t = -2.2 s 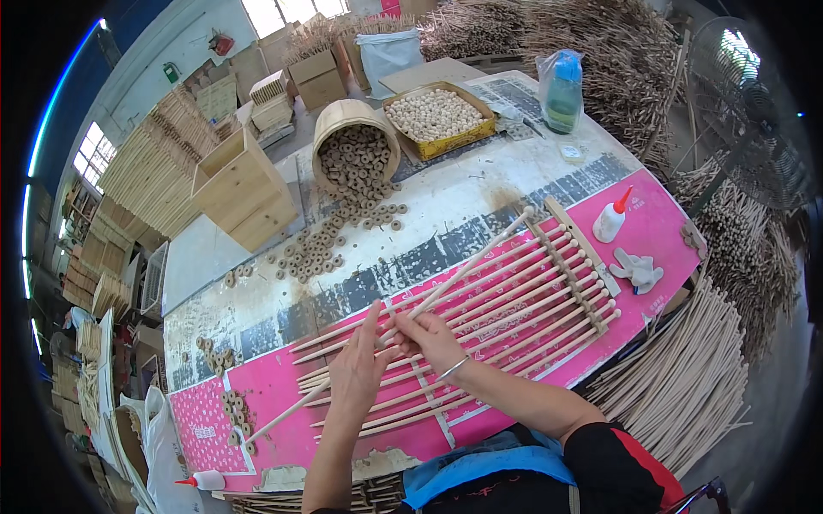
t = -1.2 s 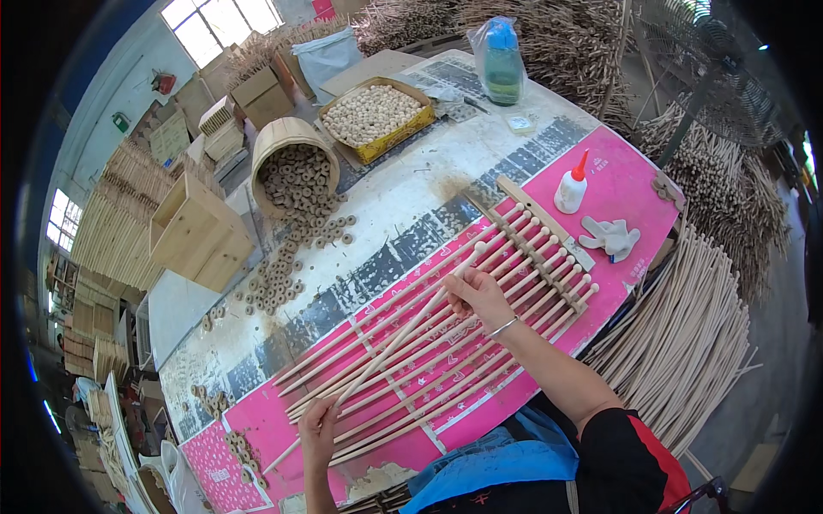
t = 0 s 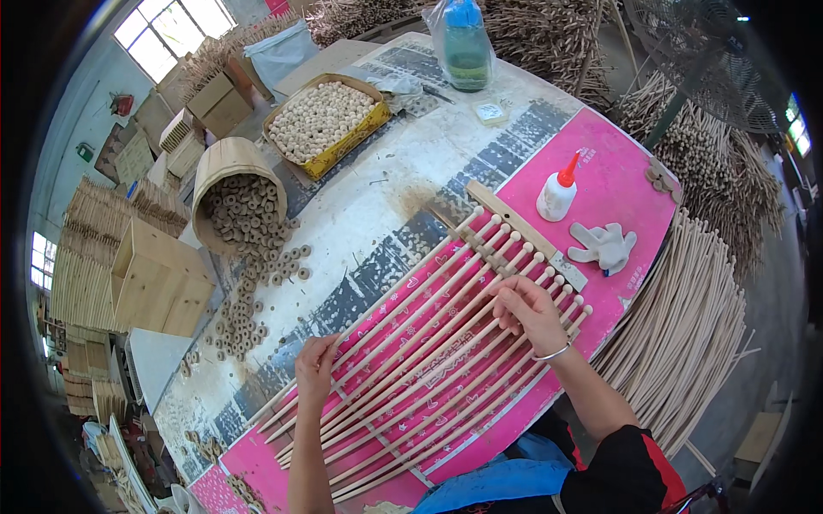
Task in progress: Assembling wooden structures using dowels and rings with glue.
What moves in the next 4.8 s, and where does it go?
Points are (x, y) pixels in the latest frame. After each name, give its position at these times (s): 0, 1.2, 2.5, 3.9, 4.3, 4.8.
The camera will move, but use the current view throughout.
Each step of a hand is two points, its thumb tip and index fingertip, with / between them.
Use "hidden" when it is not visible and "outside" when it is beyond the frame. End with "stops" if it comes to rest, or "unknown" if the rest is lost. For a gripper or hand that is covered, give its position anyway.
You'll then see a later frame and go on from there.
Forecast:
wooden dowel with ball tip: (356, 324) (363, 318) (391, 296) stops
white glue bottle with red nozzle: (557, 194) (557, 194) (581, 179) hidden (271, 395) (272, 398)
left hand: (332, 347)/(335, 337) (339, 345)/(346, 330) (386, 337)/(357, 312) (379, 328)/(359, 310) (375, 327)/(354, 311) (366, 329)/(347, 318)
right hand: (504, 288)/(493, 294) (480, 237)/(468, 224) (572, 196)/(583, 173) unknown

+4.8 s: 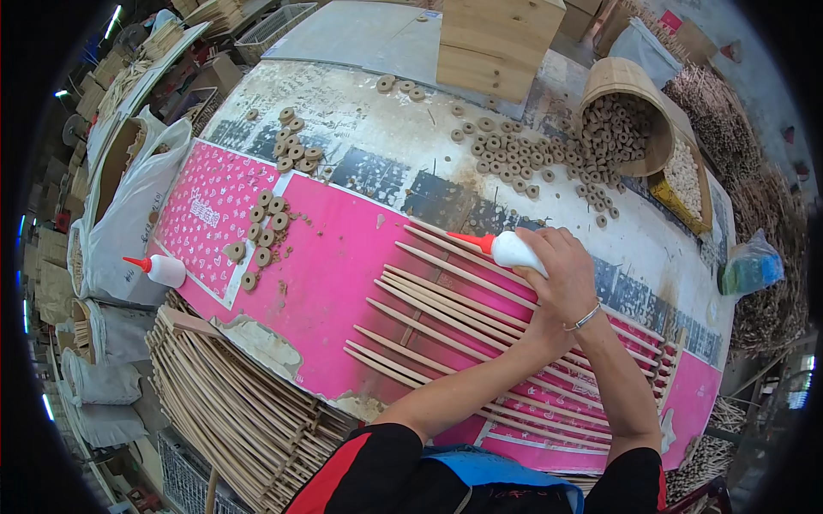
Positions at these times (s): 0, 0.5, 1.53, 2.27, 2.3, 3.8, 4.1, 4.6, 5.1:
white glue bottle with red nozzle: (515, 252) (515, 255) (506, 273) (491, 293) (491, 293) (488, 309) (479, 311) (474, 323) (472, 337)
left hand: (592, 309)/(590, 285) (588, 317)/(591, 288) (596, 324)/(596, 290) (584, 326)/(586, 290) (583, 326)/(586, 290) (594, 334)/(600, 291) stops

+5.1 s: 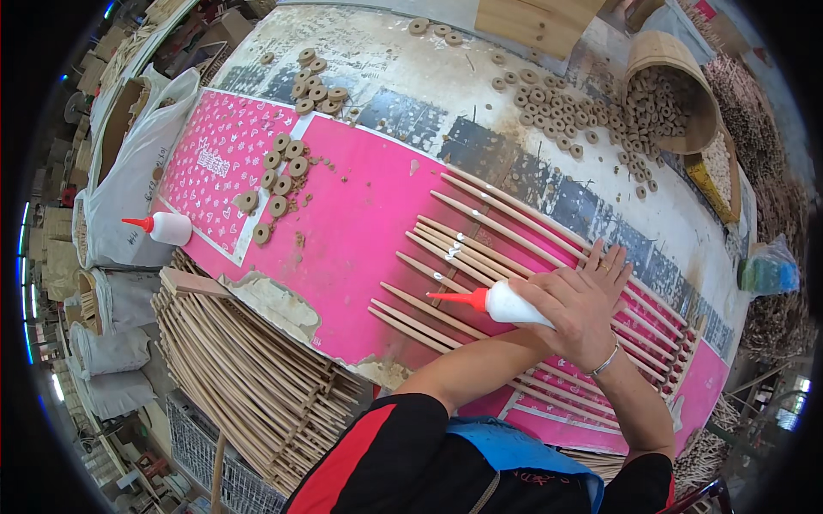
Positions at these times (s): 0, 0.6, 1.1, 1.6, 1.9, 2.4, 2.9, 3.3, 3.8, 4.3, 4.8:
white glue bottle with red nozzle: (508, 303) (488, 315) (475, 318) (474, 322) (527, 279) (562, 222) (571, 216) (560, 224) (715, 331) (695, 380) (711, 384)
left hand: (618, 305)/(625, 261) (618, 302)/(622, 261) (621, 302)/(624, 262) (622, 303)/(624, 263) (614, 294)/(618, 254) (607, 294)/(620, 265) (610, 294)/(624, 266) (606, 296)/(616, 266) (597, 292)/(608, 257) (596, 293)/(608, 255) (394, 123)/(387, 87)
right hand: (524, 318)/(513, 280) (517, 324)/(502, 291) (510, 328)/(488, 299) (506, 329)/(482, 305) (548, 304)/(540, 259) (559, 251)/(567, 211) (563, 243)/(571, 205) (554, 252)/(560, 213) (695, 330)/(706, 324) (679, 374)/(695, 379) (659, 313)/(666, 295)

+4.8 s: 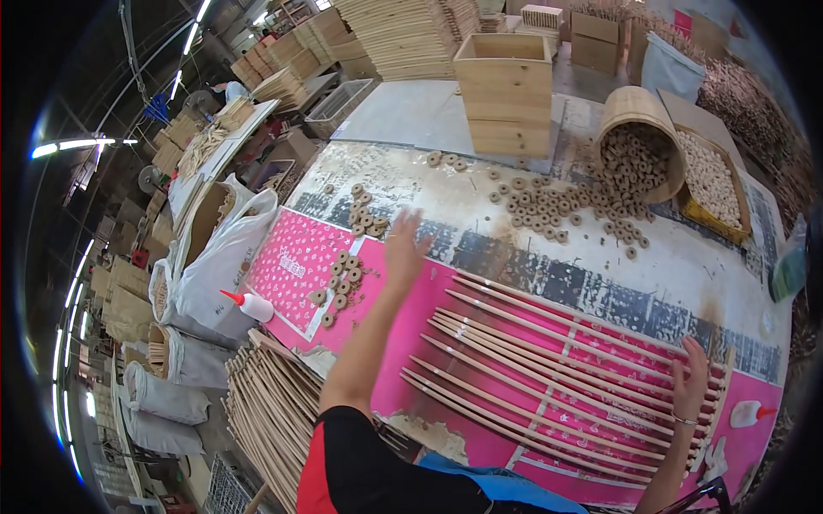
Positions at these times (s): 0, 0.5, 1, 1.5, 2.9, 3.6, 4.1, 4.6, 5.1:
wooden dowel with ball tip: (592, 320) (592, 320) (590, 326) (586, 312) (575, 310) (578, 303) (581, 308) (596, 315) (599, 312)
small brown ring: hidden hidden hidden (405, 261) (451, 265) (462, 262) (477, 271) (462, 266) (497, 269)
left hand: (429, 239)/(420, 212) (387, 233)/(387, 218) (383, 227)/(382, 219) (398, 245)/(403, 235) (454, 258)/(456, 251) (461, 257)/(449, 242) (478, 282)/(488, 257) (469, 280)/(480, 259) (460, 266)/(466, 242)
right hand: (681, 362)/(687, 342) (659, 358)/(661, 342) (651, 356)/(656, 349) (657, 338)/(658, 335) (636, 334)/(641, 331) (635, 324)/(638, 322) (635, 328)/(638, 327) (625, 325)/(629, 323) (637, 339)/(642, 333)

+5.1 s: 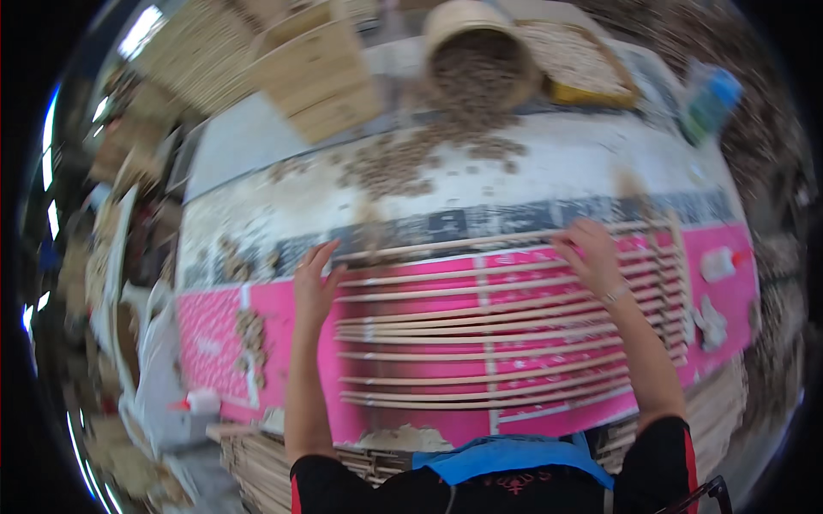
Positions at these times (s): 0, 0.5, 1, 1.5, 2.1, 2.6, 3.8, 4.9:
wooden dowel with ball tip: (502, 240) (487, 193) stops
wooden dowel with ball tip: (502, 270) (494, 269) (482, 261) (477, 261) (481, 255) (491, 247) (485, 229) (485, 229)
wooden dowel with ball tip: (504, 288) (504, 288) (504, 288) (504, 288) (504, 288) (504, 288) (504, 288) (489, 263)
small brown ring: (372, 254) (372, 208) stops
small brown ring: (273, 260) (269, 261) (321, 278) (346, 271) (357, 267) (364, 259) (371, 244) (371, 244)
left hand: (340, 269)/(333, 244) (273, 266)/(268, 253) (313, 282)/(319, 267) (340, 277)/(332, 260) (352, 273)/(339, 256) (357, 272)/(342, 238) (298, 274)/(290, 255) (270, 260)/(273, 254)
right hand: (554, 250)/(556, 241) (551, 268)/(550, 261) (556, 263)/(553, 255) (547, 264)/(546, 256) (539, 255)/(543, 249) (537, 248)/(540, 243) (553, 274)/(553, 261) (552, 268)/(550, 261)

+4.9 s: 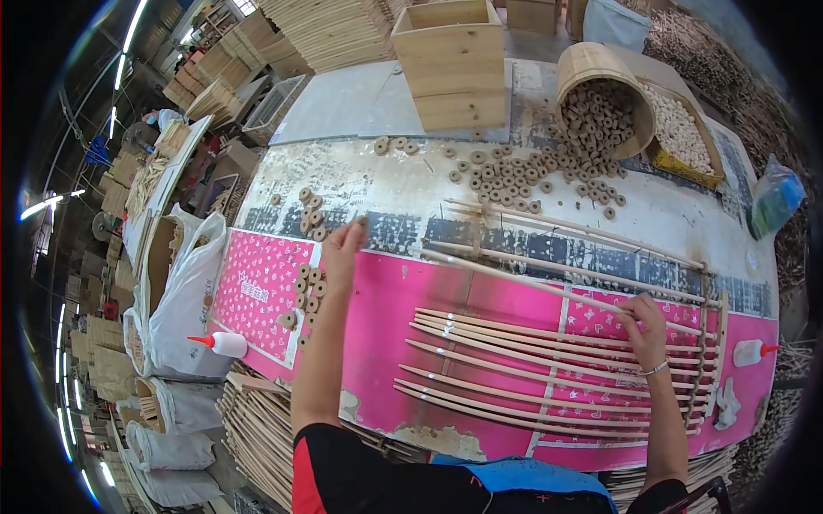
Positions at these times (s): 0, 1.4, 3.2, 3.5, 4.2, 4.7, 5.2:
small brown ring: (361, 224) (440, 263) (469, 257) stops
small brown ring: hidden hidden hidden hidden hidden (363, 285) (407, 289)
left hand: (357, 226)/(360, 222) (432, 263)/(440, 256) (336, 222)/(320, 202) (315, 208)/(305, 189) (329, 221)/(325, 210) (365, 291)/(366, 273) (399, 290)/(406, 275)
right hand: (622, 315)/(623, 309) (615, 310)/(619, 304) (647, 312)/(647, 305) (661, 328)/(660, 322) (653, 334)/(652, 328) (609, 356)/(610, 340) (614, 337)/(612, 334)

